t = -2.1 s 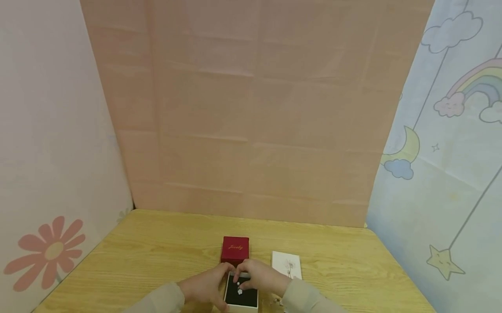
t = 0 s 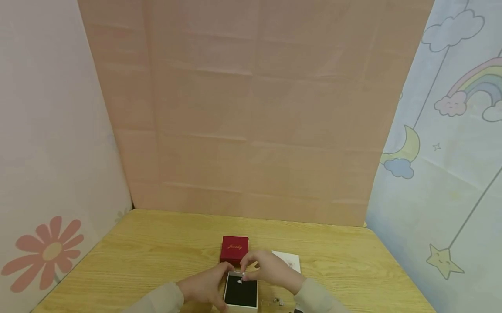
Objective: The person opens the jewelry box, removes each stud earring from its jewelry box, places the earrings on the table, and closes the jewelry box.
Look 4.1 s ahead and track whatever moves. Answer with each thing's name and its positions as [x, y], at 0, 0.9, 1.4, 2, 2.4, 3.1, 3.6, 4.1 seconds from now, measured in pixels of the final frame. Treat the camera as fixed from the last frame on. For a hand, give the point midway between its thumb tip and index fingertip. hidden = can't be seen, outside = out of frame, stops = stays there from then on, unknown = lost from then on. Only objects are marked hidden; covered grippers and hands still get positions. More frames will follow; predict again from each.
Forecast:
silver flower earring: [241, 279] [282, 278] [286, 295] [284, 305] stops
right hand: [245, 281] [285, 283] [292, 298] [291, 309] stops

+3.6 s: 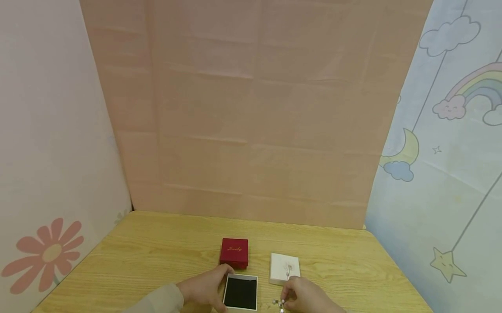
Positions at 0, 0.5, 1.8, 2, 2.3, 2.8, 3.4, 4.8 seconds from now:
right hand: [289, 311] [289, 311] [289, 311] [289, 310] [287, 310] [275, 271] [274, 263] [278, 275]

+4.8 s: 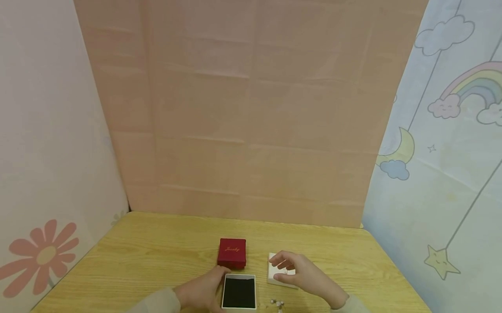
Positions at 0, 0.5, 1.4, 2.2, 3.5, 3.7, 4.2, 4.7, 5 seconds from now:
white jewelry box base with black insert: [239, 294] [240, 288] [252, 236] [251, 243] [250, 243] [249, 243] [250, 244] [252, 247] [250, 256]
white jewelry box lid with flower print: [282, 270] [282, 270] [282, 270] [282, 270] [283, 268] [283, 266] [288, 223] [261, 218] [251, 234]
left hand: [235, 297] [233, 291] [245, 240] [242, 248] stops
right hand: [275, 274] [276, 274] [278, 274] [278, 275] [286, 273] [285, 272] [290, 229] [262, 227] [252, 242]

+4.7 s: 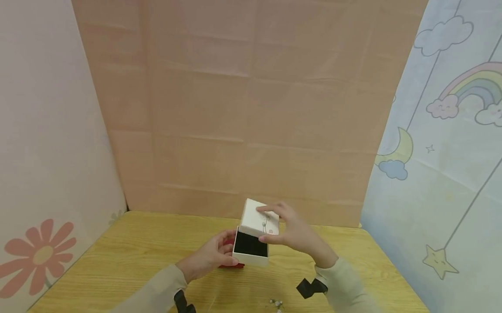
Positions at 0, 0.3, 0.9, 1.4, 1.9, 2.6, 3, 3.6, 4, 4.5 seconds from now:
white jewelry box base with black insert: [251, 247] [248, 256] [248, 260] [248, 262] [248, 262] [244, 264] [241, 264] [255, 247] [266, 254] [273, 267]
white jewelry box lid with flower print: [260, 218] [250, 234] [251, 243] [251, 245] [251, 245] [247, 247] [243, 248] [257, 231] [267, 239] [274, 252]
left hand: [243, 249] [243, 247] [243, 248] [243, 251] [242, 249] [237, 248] [235, 249] [249, 234] [261, 244] [267, 257]
right hand: [261, 227] [251, 242] [252, 251] [252, 255] [252, 254] [248, 256] [243, 258] [258, 240] [269, 248] [275, 260]

